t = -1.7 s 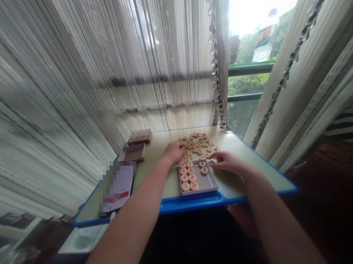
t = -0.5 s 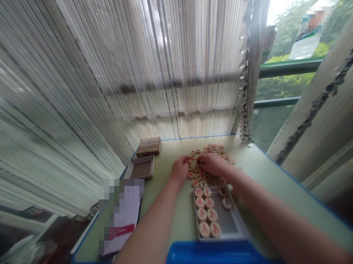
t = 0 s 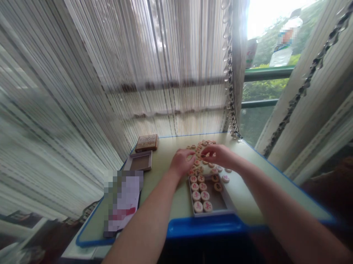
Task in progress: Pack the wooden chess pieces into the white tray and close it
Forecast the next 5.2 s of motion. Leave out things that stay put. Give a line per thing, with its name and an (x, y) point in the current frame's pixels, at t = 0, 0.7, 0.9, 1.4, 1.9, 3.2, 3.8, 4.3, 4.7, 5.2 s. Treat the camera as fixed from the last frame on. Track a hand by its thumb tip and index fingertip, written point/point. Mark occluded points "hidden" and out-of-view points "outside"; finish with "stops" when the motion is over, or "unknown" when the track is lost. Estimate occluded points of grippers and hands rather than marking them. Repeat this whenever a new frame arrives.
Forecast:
round wooden chess piece with black character: (203, 155) (220, 172) (215, 173) (215, 173) (215, 174) (214, 177) stops
left hand: (194, 156)/(195, 154) (195, 160)/(200, 157) (196, 162)/(201, 160) (194, 162)/(199, 161) (190, 160)/(194, 159) (205, 142)/(205, 142) (209, 149)/(207, 149) (208, 148)/(206, 149) (201, 144)/(199, 144) (195, 145)/(198, 145)
right hand: (203, 159)/(201, 157) (216, 177)/(213, 173) (216, 177)/(212, 172) (215, 178)/(212, 174) (216, 178)/(213, 174) (219, 154)/(214, 153) (215, 151)/(213, 153) (214, 153)/(212, 152) (223, 152)/(221, 152) (220, 153)/(218, 153)

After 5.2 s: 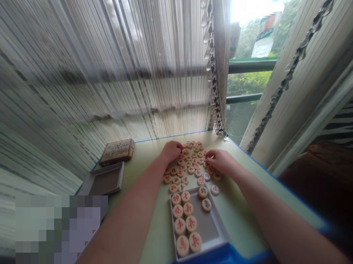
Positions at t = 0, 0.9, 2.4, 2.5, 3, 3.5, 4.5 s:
round wooden chess piece with black character: hidden hidden hidden hidden (161, 152) (180, 171) (189, 169)
left hand: (179, 151)/(183, 150) (176, 157)/(177, 158) (178, 162)/(182, 154) (178, 160)/(182, 155) (168, 153)/(165, 148) (183, 175)/(183, 175) (190, 171)/(188, 170)
right hand: (208, 159)/(206, 158) (203, 159)/(200, 158) (183, 174)/(181, 172) (183, 173)/(180, 170) (182, 175)/(180, 174) (181, 175)/(183, 172) (192, 175)/(188, 167)

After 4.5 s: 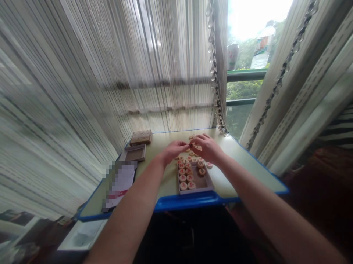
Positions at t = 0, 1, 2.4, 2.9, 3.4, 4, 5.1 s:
round wooden chess piece with black character: (190, 146) (202, 168) (202, 170) (201, 169) (202, 170) (203, 169) (202, 173)
left hand: (191, 146)/(190, 149) (203, 174)/(201, 170) (200, 166)/(198, 164) (199, 164)/(197, 163) (199, 162)/(197, 162) (198, 159)/(196, 159) (180, 133)/(181, 132)
right hand: (192, 148)/(190, 144) (207, 174)/(203, 171) (205, 166)/(201, 163) (204, 166)/(201, 163) (202, 172)/(200, 170) (203, 172)/(201, 170) (197, 135)/(195, 134)

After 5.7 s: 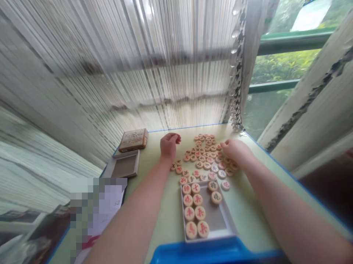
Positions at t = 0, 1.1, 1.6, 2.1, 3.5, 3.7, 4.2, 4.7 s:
round wooden chess piece with black character: hidden hidden (207, 144) (204, 140) (216, 204) (215, 202) (214, 200) (215, 198)
left hand: (177, 136)/(181, 137) (204, 143)/(208, 143) (210, 146)/(207, 144) (209, 144)/(206, 143) (225, 247)/(219, 224) outside/(224, 230) outside/(225, 226) outside/(226, 224)
right hand: (221, 143)/(224, 148) (214, 145)/(209, 144) (213, 145)/(209, 143) (206, 148)/(204, 142) (236, 238)/(225, 231) (237, 237)/(229, 237) (232, 232)/(224, 224) (233, 233)/(226, 224)

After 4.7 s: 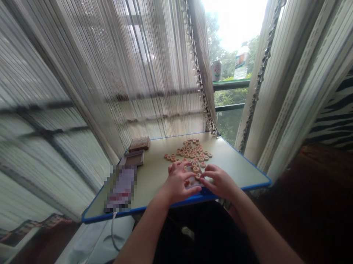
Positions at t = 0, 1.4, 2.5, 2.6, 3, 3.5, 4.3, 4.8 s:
left hand: (201, 190)/(198, 177) (201, 187)/(196, 174) (196, 141)/(196, 142) (196, 142)/(195, 143) (190, 142)/(193, 142) (183, 141)/(188, 138) (193, 142)/(195, 140) (193, 142)/(194, 143)
right hand: (201, 180)/(199, 180) (203, 178)/(200, 178) (197, 144)/(196, 145) (197, 144)/(196, 145) (201, 143)/(199, 143) (203, 142)/(201, 143) (196, 145)/(193, 145) (198, 144)/(194, 142)

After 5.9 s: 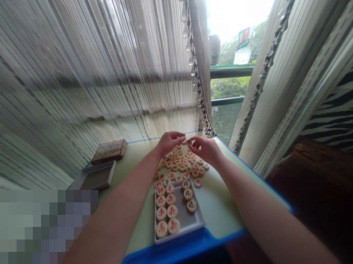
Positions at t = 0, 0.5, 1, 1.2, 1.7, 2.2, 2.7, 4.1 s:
round wooden chess piece with black character: (187, 142) (187, 145) (192, 188) (191, 191) (194, 195) (194, 197) (193, 197) (191, 201)
left hand: (184, 135)/(184, 135) (192, 155)/(192, 144) (195, 225)/(192, 203) (194, 233)/(189, 209) (205, 260)/(197, 219) (207, 260)/(200, 221) (207, 260)/(199, 222) (182, 156)/(183, 157)
right hand: (191, 146)/(189, 142) (189, 154)/(189, 149) (197, 218)/(195, 202) (194, 218)/(194, 205) (195, 215)/(193, 205) (196, 215)/(195, 209) (196, 216)/(196, 210) (207, 156)/(206, 158)

